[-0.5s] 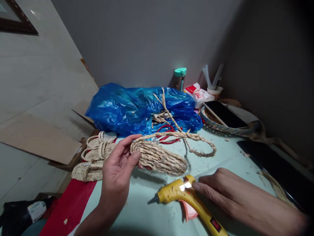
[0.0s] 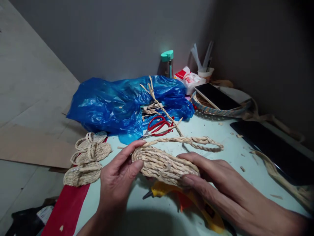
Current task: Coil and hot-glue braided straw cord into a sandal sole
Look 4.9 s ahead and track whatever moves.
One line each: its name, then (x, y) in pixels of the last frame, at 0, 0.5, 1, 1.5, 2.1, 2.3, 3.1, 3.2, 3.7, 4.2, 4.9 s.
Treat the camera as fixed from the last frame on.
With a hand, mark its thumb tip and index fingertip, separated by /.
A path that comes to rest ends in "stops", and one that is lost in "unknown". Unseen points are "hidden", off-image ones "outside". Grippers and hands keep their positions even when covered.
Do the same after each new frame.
coiled braided straw sole with loose cord end: (165, 167) (164, 168) (171, 179) (175, 185) (168, 178) (166, 177) (171, 167) (175, 160) (185, 163) (180, 159) (180, 162)
left hand: (141, 157)/(139, 142) (144, 158)/(141, 147) (152, 165)/(148, 156) (158, 171)/(154, 162) (152, 167)/(144, 156) (151, 165)/(145, 154) (142, 153)/(146, 135) (151, 161)/(140, 125) (202, 190)/(192, 148) (182, 173)/(185, 147) (182, 171)/(184, 156)
right hand: (186, 173)/(174, 170) (181, 172)/(184, 188) (196, 160)/(186, 149) (189, 167)/(175, 163) (192, 177)/(197, 192) (184, 186)/(183, 186) (178, 182)/(176, 162) (181, 178)/(179, 156) (186, 179)/(181, 151) (184, 173)/(181, 155) (185, 175)/(180, 157)

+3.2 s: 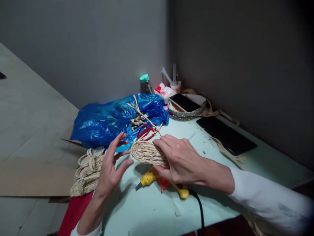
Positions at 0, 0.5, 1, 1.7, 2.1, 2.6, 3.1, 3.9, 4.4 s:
coiled braided straw sole with loose cord end: (152, 153) (155, 153) (156, 153) (156, 154) (156, 155) (156, 155) (156, 154) (157, 137) (160, 129)
left hand: (133, 155)/(124, 133) (161, 164)/(158, 142) (157, 161)/(158, 143) (156, 160)/(158, 150) (156, 159)/(157, 150) (156, 160)/(157, 149) (157, 160)/(157, 149) (137, 136)/(128, 110) (111, 120)/(115, 119)
right hand: (157, 165)/(155, 151) (159, 164)/(155, 146) (160, 162)/(157, 150) (161, 163)/(157, 152) (161, 164)/(157, 151) (160, 164)/(157, 151) (160, 164)/(158, 152) (163, 148)/(162, 130) (165, 143)/(167, 121)

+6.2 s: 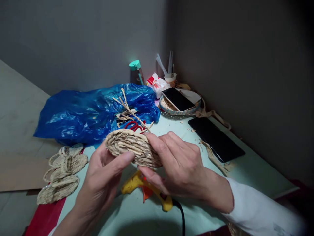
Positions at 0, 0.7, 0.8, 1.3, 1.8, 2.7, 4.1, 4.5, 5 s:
coiled braided straw sole with loose cord end: (136, 148) (135, 153) (134, 153) (132, 152) (108, 138) (40, 129) (67, 178) (88, 178) (104, 176)
left hand: (136, 148)/(131, 138) (136, 147)/(128, 145) (134, 148)/(122, 154) (138, 146)/(132, 140) (104, 130)/(102, 129) (21, 127)/(15, 122) (42, 166)/(59, 139) (74, 164)/(80, 147) (88, 162)/(89, 146)
right hand: (139, 167)/(145, 136) (144, 166)/(135, 145) (144, 166)/(134, 146) (149, 156)/(136, 142) (164, 124)/(159, 112) (152, 125)/(149, 130) unknown

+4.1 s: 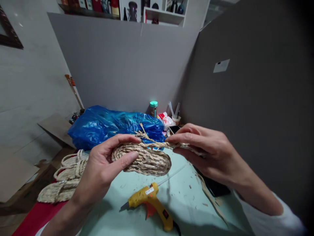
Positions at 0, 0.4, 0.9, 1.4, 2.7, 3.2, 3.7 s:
coiled braided straw sole with loose cord end: (142, 160) (144, 166) (151, 168) (141, 144) (113, 159) (121, 166) (124, 169)
yellow hot glue gun: (149, 198) (149, 198) (149, 198) (149, 198) (170, 158) (171, 163) hidden
left hand: (139, 150)/(137, 141) (142, 156)/(139, 149) (147, 157)/(143, 149) (137, 141)/(131, 133) (107, 161)/(107, 155) (118, 164)/(119, 158) (123, 166)/(122, 161)
right hand: (177, 146)/(166, 143) (185, 124)/(179, 124) (149, 93)/(141, 91) (138, 130)/(138, 126) (158, 169)/(159, 176) (162, 175)/(161, 167) unknown

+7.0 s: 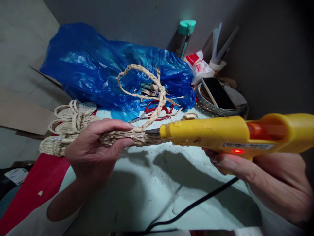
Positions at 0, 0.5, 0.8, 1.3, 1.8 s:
coiled braided straw sole with loose cord end: (135, 138) (133, 138) (131, 137) stops
left hand: (131, 133)/(127, 126) (129, 133)/(126, 126) (127, 132)/(125, 125) (126, 132)/(122, 125) (119, 146)/(133, 135)

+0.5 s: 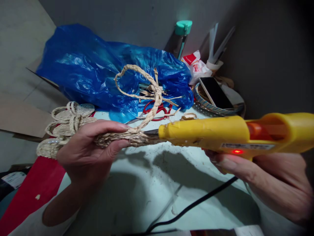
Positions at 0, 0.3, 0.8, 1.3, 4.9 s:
coiled braided straw sole with loose cord end: (130, 139) (128, 138) (126, 137) (126, 138) (134, 108)
yellow hot glue gun: hidden hidden (240, 139) (237, 141) (159, 138)
left hand: (126, 134)/(123, 127) (124, 133)/(122, 127) (124, 133)/(119, 126) (116, 148)/(129, 137) (117, 127)/(109, 122)

